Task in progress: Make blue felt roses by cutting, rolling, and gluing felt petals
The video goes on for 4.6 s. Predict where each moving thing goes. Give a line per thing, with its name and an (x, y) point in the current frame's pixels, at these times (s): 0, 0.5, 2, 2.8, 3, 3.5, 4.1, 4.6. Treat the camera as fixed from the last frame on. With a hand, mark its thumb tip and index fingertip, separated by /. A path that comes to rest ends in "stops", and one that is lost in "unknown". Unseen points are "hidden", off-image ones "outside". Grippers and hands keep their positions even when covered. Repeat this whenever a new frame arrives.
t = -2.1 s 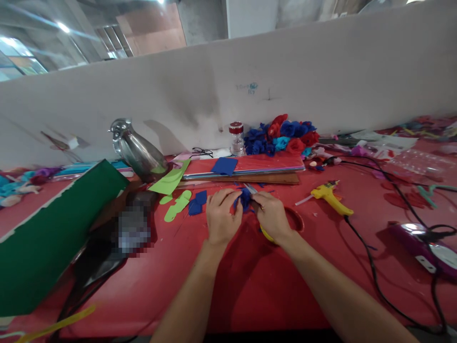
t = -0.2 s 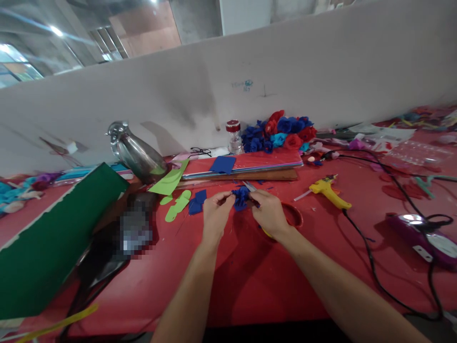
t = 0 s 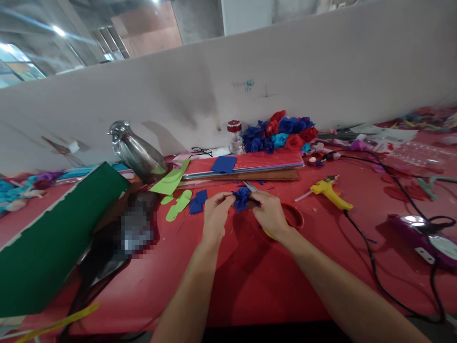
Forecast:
left hand: (234, 197)/(236, 197) (234, 197)/(237, 199) (234, 195)/(240, 194) (230, 197)/(240, 196) (225, 198)/(237, 199) (240, 201)/(246, 192) (248, 201)/(245, 191) (245, 201)/(245, 197)
right hand: (249, 202)/(243, 204) (245, 205)/(245, 207) (242, 204)/(246, 207) stops

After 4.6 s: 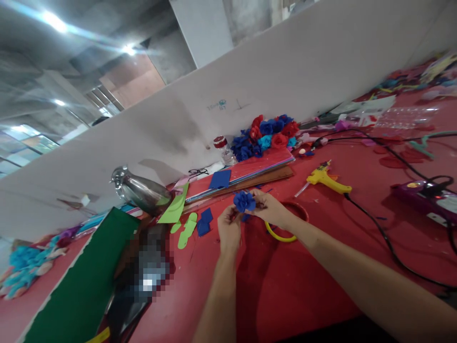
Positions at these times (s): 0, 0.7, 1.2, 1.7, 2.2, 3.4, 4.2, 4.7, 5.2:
right hand: (240, 214)/(245, 212) (243, 210)/(247, 213) (242, 208)/(240, 208) (244, 205)/(244, 207) (243, 207)/(247, 210) (250, 197)/(245, 194) (251, 197)/(249, 202) (254, 191)/(251, 195) (282, 219)/(279, 211)

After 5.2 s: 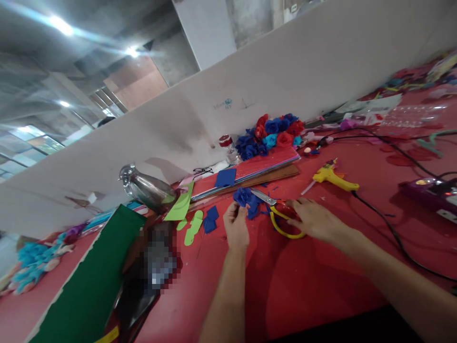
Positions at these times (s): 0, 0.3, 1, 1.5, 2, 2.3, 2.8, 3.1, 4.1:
scissors with yellow and red handles: (279, 210) (280, 209) (271, 199) (278, 203) stops
right hand: (288, 216)/(285, 208) (292, 222)/(286, 211) (264, 215)/(264, 191) (271, 214)/(268, 194) (271, 217)/(269, 195) (271, 215)/(268, 194) (272, 215)/(268, 195) (272, 214)/(265, 197) (280, 205)/(280, 200)

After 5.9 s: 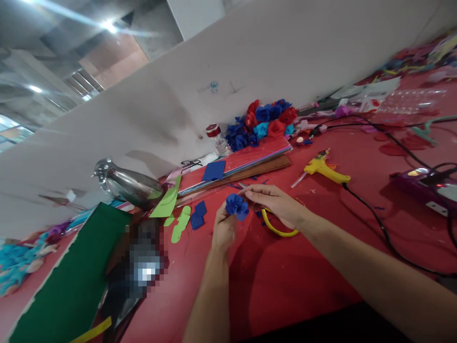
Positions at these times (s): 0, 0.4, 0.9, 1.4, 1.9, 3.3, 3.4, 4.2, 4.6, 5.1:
blue felt rose: (236, 205) (228, 194) (240, 197) (248, 202) (248, 200) (240, 197) stops
left hand: (243, 208)/(239, 206) (239, 201)/(238, 207) (246, 206)/(243, 213) (251, 210)/(251, 209) (246, 208)/(248, 211) (239, 203)/(241, 206) stops
right hand: (242, 196)/(239, 202) (246, 196)/(248, 198) (246, 194)/(248, 200) (250, 187)/(255, 197) (251, 187)/(253, 188) (251, 198)/(250, 197) (250, 201)/(247, 199) (247, 203)/(247, 202) (249, 206)/(241, 209) (247, 213)/(234, 208)

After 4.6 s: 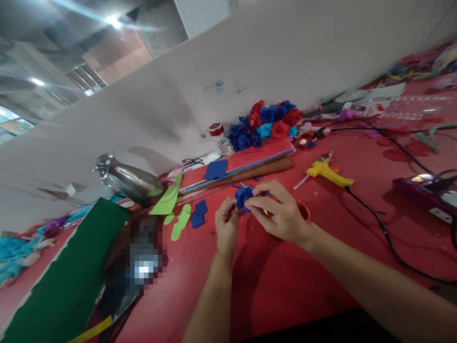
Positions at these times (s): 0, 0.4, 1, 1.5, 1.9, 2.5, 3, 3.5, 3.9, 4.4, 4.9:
right hand: (252, 206)/(244, 208) (249, 213)/(237, 207) (261, 194)/(260, 204) (258, 193)/(258, 202) (259, 189)/(261, 198) (250, 190)/(257, 200) (250, 192)/(258, 199) (258, 181)/(269, 197) (255, 185)/(260, 192) (246, 197)/(253, 204) (251, 193)/(254, 202)

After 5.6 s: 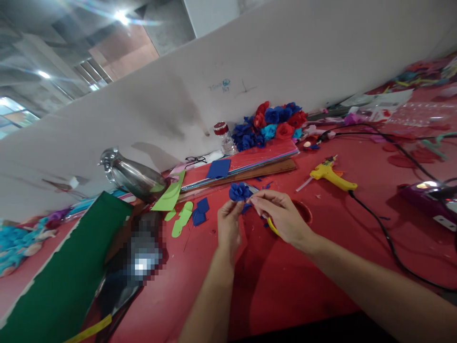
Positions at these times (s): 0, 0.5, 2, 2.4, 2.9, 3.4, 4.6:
blue felt rose: (240, 193) (239, 197) (238, 191) (234, 190) (232, 190) (230, 190) (239, 189)
yellow hot glue gun: (331, 174) (331, 174) (331, 174) (331, 174) (329, 174) (331, 170) (274, 197)
left hand: (248, 201)/(244, 201) (248, 202)/(243, 203) (247, 200)/(238, 203) (241, 195)/(239, 203) (242, 195)/(239, 202) (240, 196)/(236, 202) (249, 197)/(245, 202)
right hand: (251, 198)/(252, 207) (252, 204)/(250, 207) (244, 209)/(250, 215) (264, 191)/(272, 198) (340, 186)/(344, 181) (334, 180)/(340, 168) (266, 207)/(277, 212)

